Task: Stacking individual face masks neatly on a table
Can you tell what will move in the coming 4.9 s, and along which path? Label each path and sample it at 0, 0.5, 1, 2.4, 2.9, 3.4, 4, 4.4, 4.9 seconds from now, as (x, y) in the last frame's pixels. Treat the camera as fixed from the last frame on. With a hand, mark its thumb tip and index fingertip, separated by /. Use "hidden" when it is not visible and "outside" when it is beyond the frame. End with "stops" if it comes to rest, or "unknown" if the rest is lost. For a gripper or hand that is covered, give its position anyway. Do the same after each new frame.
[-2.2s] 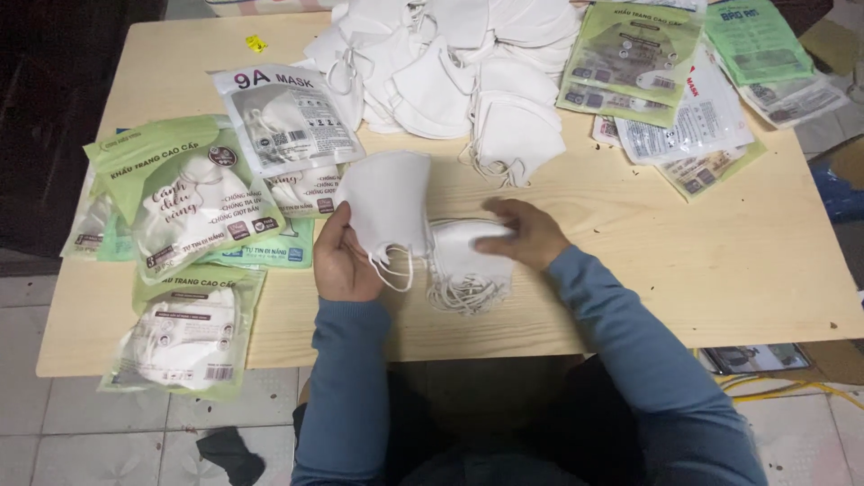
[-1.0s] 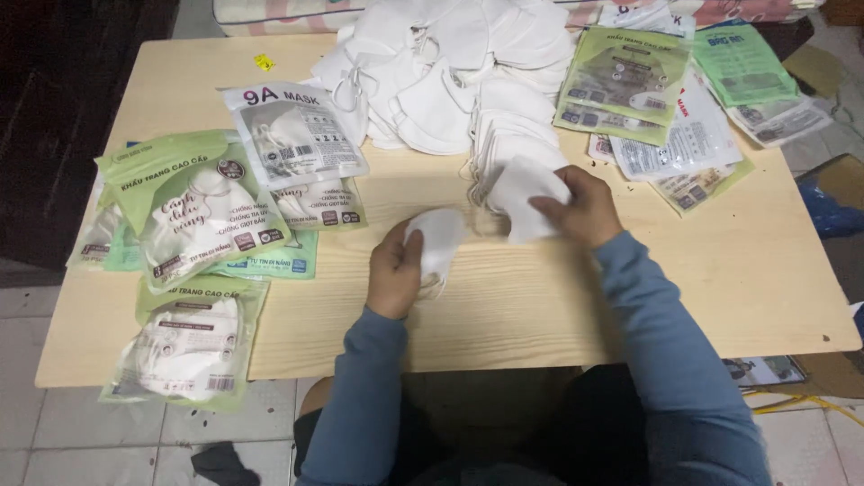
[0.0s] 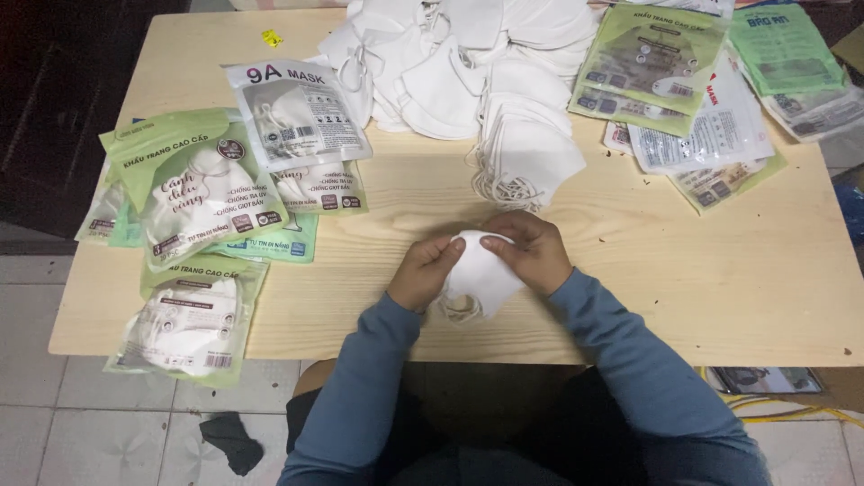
stack of white face masks: (479, 273) (477, 275) (477, 269) (454, 250) (469, 252) (465, 250) (451, 243) (465, 245) (466, 248)
white folded face mask: (540, 161) (540, 161) (540, 161) (487, 245) hidden hidden hidden hidden hidden
white folded face mask: hidden hidden hidden (519, 172) (519, 172) (514, 174) (476, 232) hidden hidden
left hand: (462, 243)/(475, 250) (455, 242)/(471, 254) (460, 241)/(469, 240) (427, 219)/(439, 209) (438, 226)/(450, 217) (434, 222)/(444, 214) (419, 210)/(431, 202) (432, 219)/(440, 206) (433, 224)/(443, 212)
right hand: (481, 241)/(487, 226) (481, 245)/(483, 232) (476, 239)/(480, 224) (508, 223)/(507, 216) (500, 202)/(516, 184) (533, 186)/(548, 155) (503, 210)/(509, 206) (502, 204)/(501, 199) (533, 192)/(559, 149)

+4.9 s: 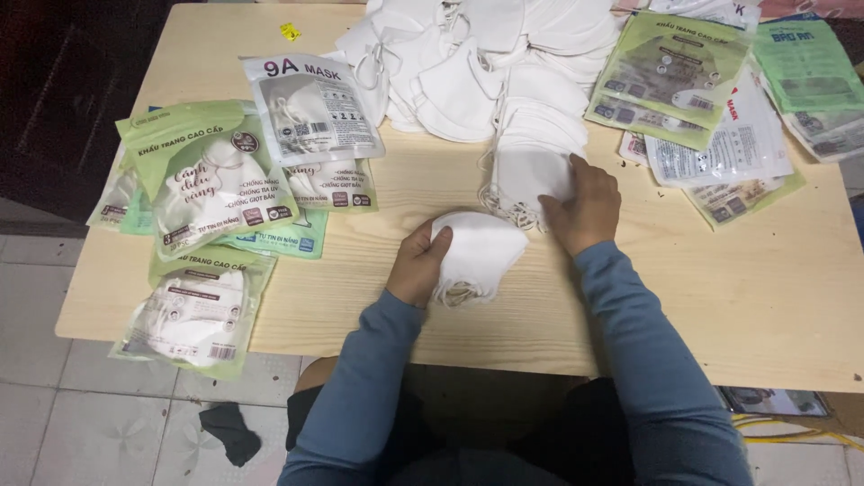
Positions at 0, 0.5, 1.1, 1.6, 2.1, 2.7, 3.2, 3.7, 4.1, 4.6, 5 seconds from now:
stack of white face masks: (477, 252) (456, 251) (475, 250) (474, 249) (471, 248) (468, 251) (476, 250) (478, 252) (474, 250) (470, 254) (481, 254)
white folded face mask: (532, 177) (505, 226) hidden hidden hidden hidden hidden hidden hidden hidden hidden
white folded face mask: hidden (531, 172) (531, 172) (529, 170) (530, 177) (490, 241) hidden hidden hidden hidden hidden
white folded face mask: hidden hidden hidden hidden hidden (537, 173) (537, 173) (529, 175) (521, 179) (481, 237) hidden
right hand: (547, 199)/(575, 157) (529, 204)/(535, 200) (541, 183)/(558, 163) (545, 190)/(573, 143) (554, 179)/(564, 165) (502, 227)/(511, 221) (515, 211)/(525, 203) (540, 197)/(573, 157) (549, 186)/(560, 181) (497, 236)/(504, 227) (547, 192)/(581, 153)

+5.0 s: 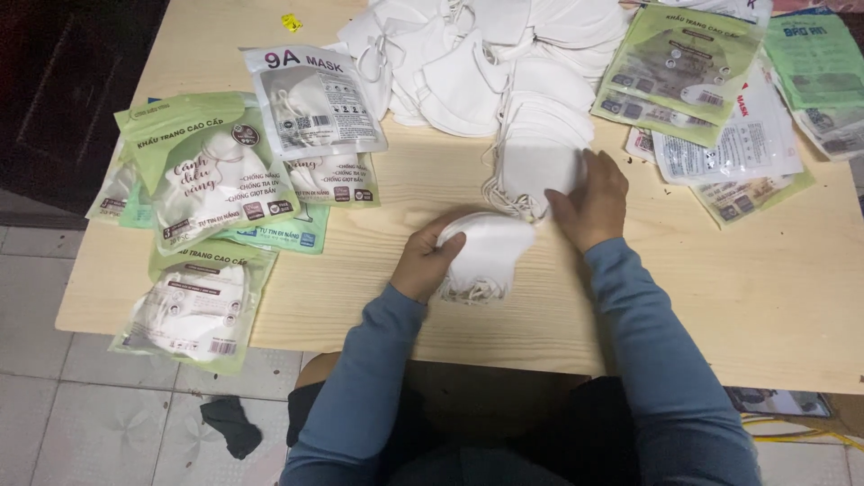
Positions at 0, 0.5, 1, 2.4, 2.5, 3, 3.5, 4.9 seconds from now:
white folded face mask: (541, 171) (541, 171) (541, 176) (545, 166) (550, 172) (489, 248) hidden hidden
left hand: (463, 226)/(466, 206) (468, 232)/(472, 210) (469, 230)/(473, 210) (464, 225)/(467, 207) (463, 223)/(465, 207) (467, 225)/(459, 203) (467, 246)/(473, 215) (484, 243)/(487, 230)
right hand: (551, 190)/(587, 149) (554, 195)/(581, 162) (574, 187)/(584, 183) (590, 167)/(601, 165) (595, 168)/(607, 166) (524, 235)/(532, 225) (516, 285)/(522, 239) (516, 257)/(508, 233)

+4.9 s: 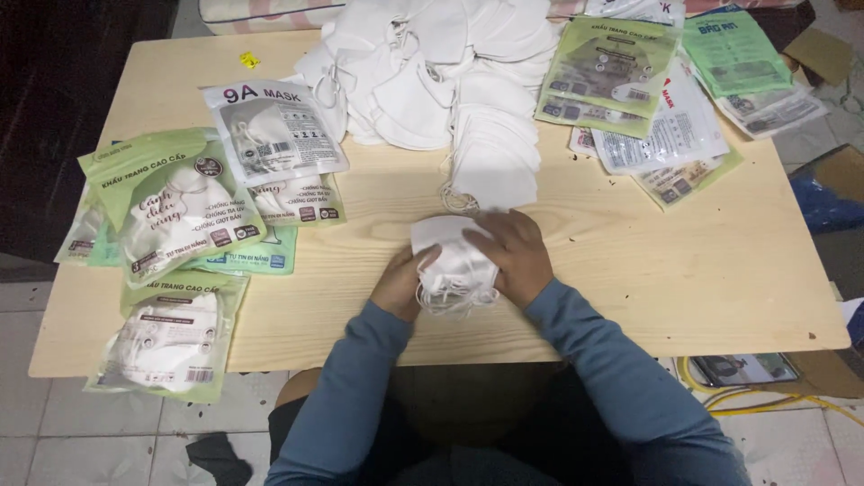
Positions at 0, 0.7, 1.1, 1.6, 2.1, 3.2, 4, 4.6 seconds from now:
stack of white face masks: (455, 257) (456, 225) (432, 258) (428, 277) (433, 279) stops
left hand: (441, 245)/(445, 233) (399, 221)/(387, 198) (405, 221)/(419, 224) (406, 221)/(424, 225) (418, 229)/(443, 231) (417, 224)/(437, 222) (422, 224)/(445, 223) (417, 219)/(439, 217)
right hand: (472, 254)/(461, 232) (471, 238)/(484, 223) (422, 283)/(432, 266) (447, 280)/(444, 262) (448, 284)/(441, 264) (447, 286)/(447, 266) (446, 283)/(439, 273) (451, 277)/(449, 247)

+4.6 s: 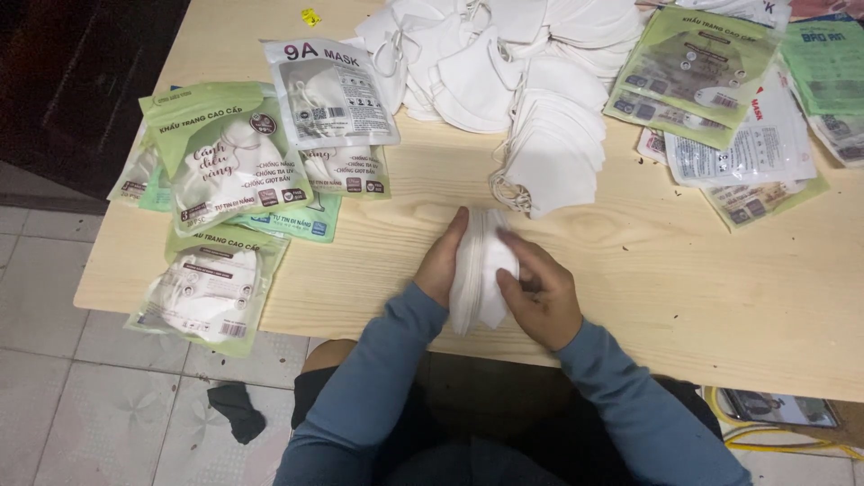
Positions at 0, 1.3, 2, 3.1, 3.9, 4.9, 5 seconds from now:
right hand: (500, 272)/(503, 241) (485, 285)/(488, 260) (495, 279)/(490, 266) (503, 271)/(501, 260) (502, 274)/(505, 243) (510, 260)/(511, 229) (506, 263)/(498, 244)

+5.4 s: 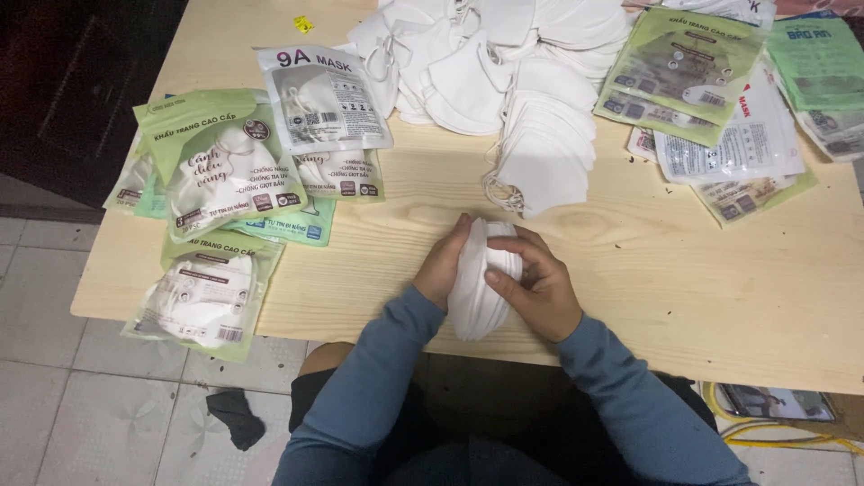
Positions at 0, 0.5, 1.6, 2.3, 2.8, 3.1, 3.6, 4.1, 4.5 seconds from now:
stack of white face masks: (482, 277) (485, 278) (522, 267) (575, 254) (570, 257) (571, 235) (596, 218) (610, 226) (593, 255)
light green mask pouch: (682, 65) (682, 65) (682, 65) (691, 63) (698, 55) (665, 78) (434, 264) (416, 248) (417, 253)
left hand: (466, 218)/(483, 217) (476, 220)/(478, 222) (516, 293)/(523, 268) (644, 124)/(673, 91) (660, 94)/(667, 84) (570, 94)/(576, 87) (423, 251)/(415, 245) (483, 279)/(465, 233) (476, 269)/(473, 245)
right hand: (487, 273)/(491, 242) (495, 273)/(512, 219) (535, 286)/(543, 225) (581, 263)/(583, 244) (576, 267)/(578, 245) (582, 252)/(590, 231) (597, 225)/(618, 202) (605, 241)/(632, 216) (598, 264)/(599, 229)

